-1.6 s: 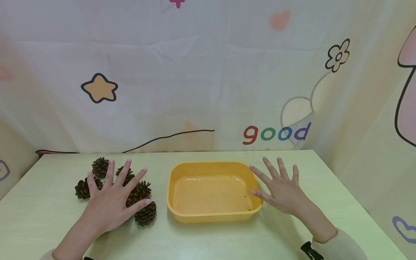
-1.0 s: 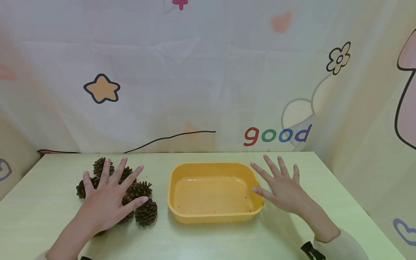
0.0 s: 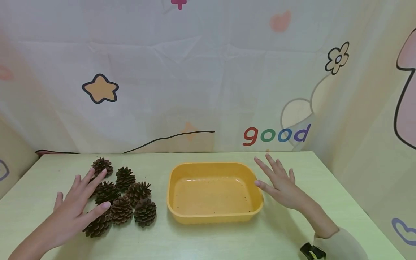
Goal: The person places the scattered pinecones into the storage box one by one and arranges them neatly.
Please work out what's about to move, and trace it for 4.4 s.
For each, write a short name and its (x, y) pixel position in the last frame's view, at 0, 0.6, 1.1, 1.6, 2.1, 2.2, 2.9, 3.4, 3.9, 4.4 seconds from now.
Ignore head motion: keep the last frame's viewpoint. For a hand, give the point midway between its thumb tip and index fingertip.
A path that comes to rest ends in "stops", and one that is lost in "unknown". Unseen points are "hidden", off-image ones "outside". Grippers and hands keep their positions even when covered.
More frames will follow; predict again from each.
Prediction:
brown pinecone: (97, 223) (97, 223) (97, 223) (97, 223) (97, 222) (98, 222) (98, 224) (97, 221) (108, 213) (127, 201)
left hand: (116, 180) (100, 191) (96, 208) (100, 217) (103, 212) (104, 212) (105, 213) (105, 212) (114, 204) (130, 194)
right hand: (254, 168) (252, 168) (250, 169) (248, 174) stops

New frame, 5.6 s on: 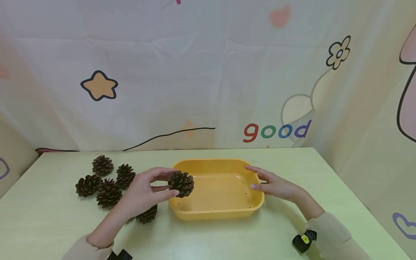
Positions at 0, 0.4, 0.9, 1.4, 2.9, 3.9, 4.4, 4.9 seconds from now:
brown pinecone: (181, 184) (195, 184) (214, 189) (230, 194) (240, 200) stops
left hand: (182, 178) (197, 177) (215, 182) (230, 187) (241, 196) (238, 192) (224, 188) (196, 184)

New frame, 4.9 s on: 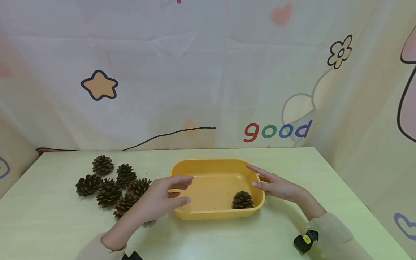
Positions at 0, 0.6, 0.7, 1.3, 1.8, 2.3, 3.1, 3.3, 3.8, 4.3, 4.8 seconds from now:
brown pinecone: (147, 208) (147, 208) (147, 208) (147, 208) (146, 208) (146, 208) (146, 209) (147, 208) (149, 203) (156, 198) (172, 194)
left hand: (197, 184) (171, 191) (169, 191) (159, 193) (156, 196) (156, 197) (157, 200) (157, 198) (159, 193) (165, 189) (180, 185)

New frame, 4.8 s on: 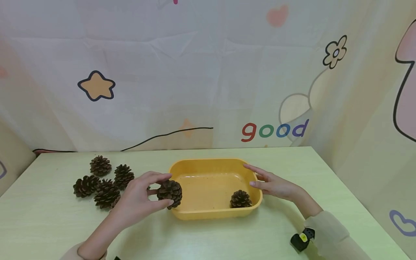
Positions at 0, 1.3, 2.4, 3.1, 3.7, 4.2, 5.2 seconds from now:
brown pinecone: (170, 194) (207, 195) (220, 199) stops
left hand: (178, 185) (214, 188) (226, 193) (228, 193) (224, 190) (208, 186) (161, 185)

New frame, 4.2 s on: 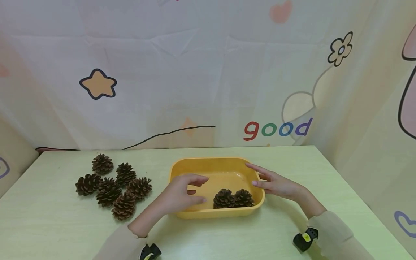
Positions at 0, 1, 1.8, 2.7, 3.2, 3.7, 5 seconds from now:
brown pinecone: (124, 206) (124, 206) (124, 206) (123, 205) (124, 206) (123, 207) (144, 199)
left hand: (210, 185) (163, 184) (137, 190) (138, 195) (138, 196) (137, 197) (154, 190)

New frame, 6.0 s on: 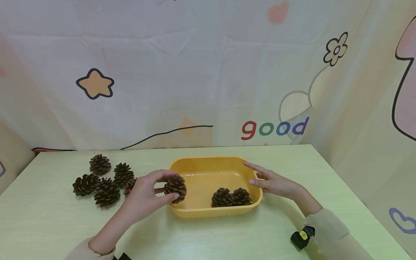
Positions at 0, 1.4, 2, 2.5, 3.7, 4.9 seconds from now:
brown pinecone: (175, 188) (201, 196) (202, 197) stops
left hand: (183, 182) (209, 191) (210, 194) (210, 192) (172, 178) (152, 180)

